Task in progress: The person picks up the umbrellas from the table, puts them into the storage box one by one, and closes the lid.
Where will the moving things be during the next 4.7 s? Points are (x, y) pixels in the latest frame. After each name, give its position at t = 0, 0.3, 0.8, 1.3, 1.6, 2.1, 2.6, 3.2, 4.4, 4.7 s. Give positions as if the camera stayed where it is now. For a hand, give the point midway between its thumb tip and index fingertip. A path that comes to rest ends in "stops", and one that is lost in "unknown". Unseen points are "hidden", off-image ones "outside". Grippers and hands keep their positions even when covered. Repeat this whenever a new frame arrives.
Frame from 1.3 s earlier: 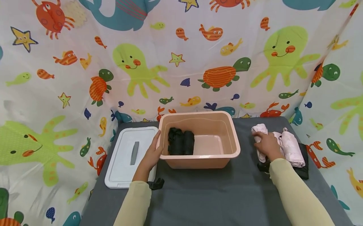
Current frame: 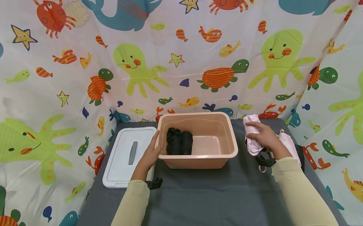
pink folded umbrella: (253, 134) (251, 132) (248, 129) (241, 127) (233, 126) (221, 127) (216, 127) (211, 130) (205, 134) (203, 136)
right hand: (246, 129) (244, 126) (241, 123) (233, 122) (225, 122) (214, 123) (208, 124) (204, 129) (201, 135) (199, 136)

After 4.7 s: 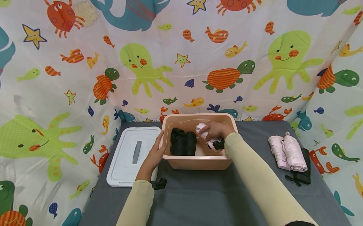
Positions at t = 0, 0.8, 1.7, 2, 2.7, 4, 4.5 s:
pink folded umbrella: (207, 137) (202, 143) stops
right hand: (204, 137) (199, 141) (202, 141) (205, 138) (211, 135) (236, 137) (248, 138)

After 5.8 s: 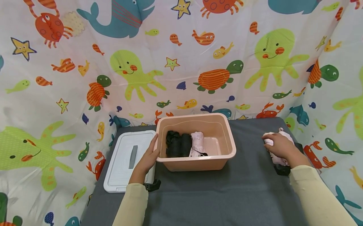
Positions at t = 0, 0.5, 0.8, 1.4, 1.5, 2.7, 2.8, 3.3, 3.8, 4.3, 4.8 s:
pink folded umbrella with a loose tab: (289, 146) (289, 146) (288, 147) (288, 146) (288, 146) (279, 143) (277, 142) (267, 138) (261, 135) (255, 133) (251, 131)
right hand: (263, 142) (271, 144) (275, 145) (278, 147) (277, 147) (270, 142) (268, 141) (261, 136) (256, 132) (253, 128) (249, 127)

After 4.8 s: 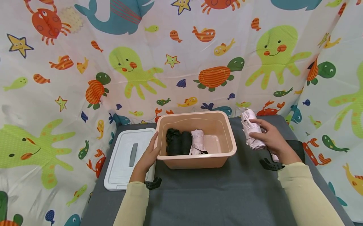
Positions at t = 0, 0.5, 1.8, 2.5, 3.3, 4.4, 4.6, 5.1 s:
pink folded umbrella with a loose tab: (252, 129) (244, 127) (219, 125) (210, 128) (209, 136) (208, 142) stops
right hand: (249, 126) (241, 124) (214, 124) (205, 129) (204, 136) (206, 141) (207, 138) (208, 134)

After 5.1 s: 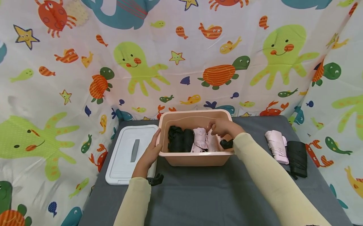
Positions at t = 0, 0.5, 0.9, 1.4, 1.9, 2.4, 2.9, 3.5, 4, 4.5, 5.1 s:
right hand: (211, 133) (214, 130) (221, 129) (231, 129) (244, 133) (253, 137) (263, 139) (269, 142) (268, 145) (269, 145) (266, 145)

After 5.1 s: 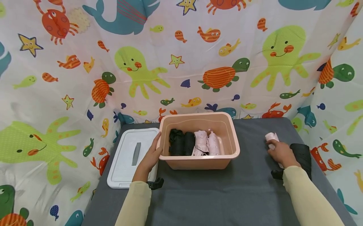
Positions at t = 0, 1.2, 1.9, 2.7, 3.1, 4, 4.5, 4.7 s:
pink folded umbrella with a black cord: (276, 149) (259, 144) (250, 137) (238, 130) (229, 128) (212, 128) (210, 132) (210, 134)
right hand: (268, 147) (255, 137) (249, 131) (238, 124) (230, 123) (211, 123) (207, 127) (207, 129)

